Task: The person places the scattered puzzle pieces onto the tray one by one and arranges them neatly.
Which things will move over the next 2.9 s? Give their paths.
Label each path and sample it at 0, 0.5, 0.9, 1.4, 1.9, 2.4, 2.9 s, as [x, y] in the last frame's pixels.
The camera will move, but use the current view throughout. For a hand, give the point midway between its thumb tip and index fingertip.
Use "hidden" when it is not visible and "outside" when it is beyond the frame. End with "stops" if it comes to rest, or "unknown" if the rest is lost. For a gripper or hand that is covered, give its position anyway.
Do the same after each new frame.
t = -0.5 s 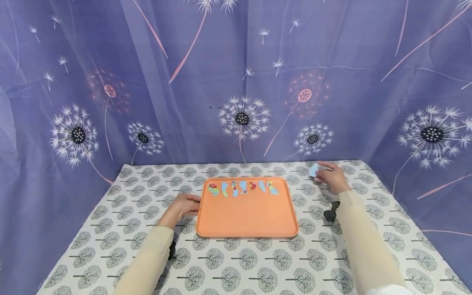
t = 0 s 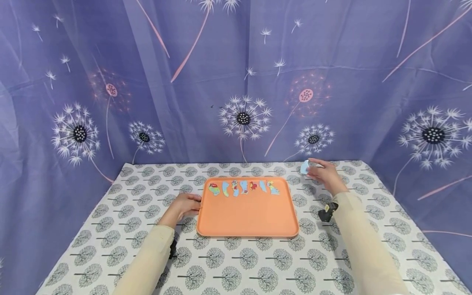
light blue puzzle piece: [305, 167] [284, 171] [257, 178] [231, 189] [215, 197] [210, 204] [209, 207]
right hand: [312, 165] [290, 169] [264, 175] [238, 185] [220, 193] [214, 199] [213, 200]

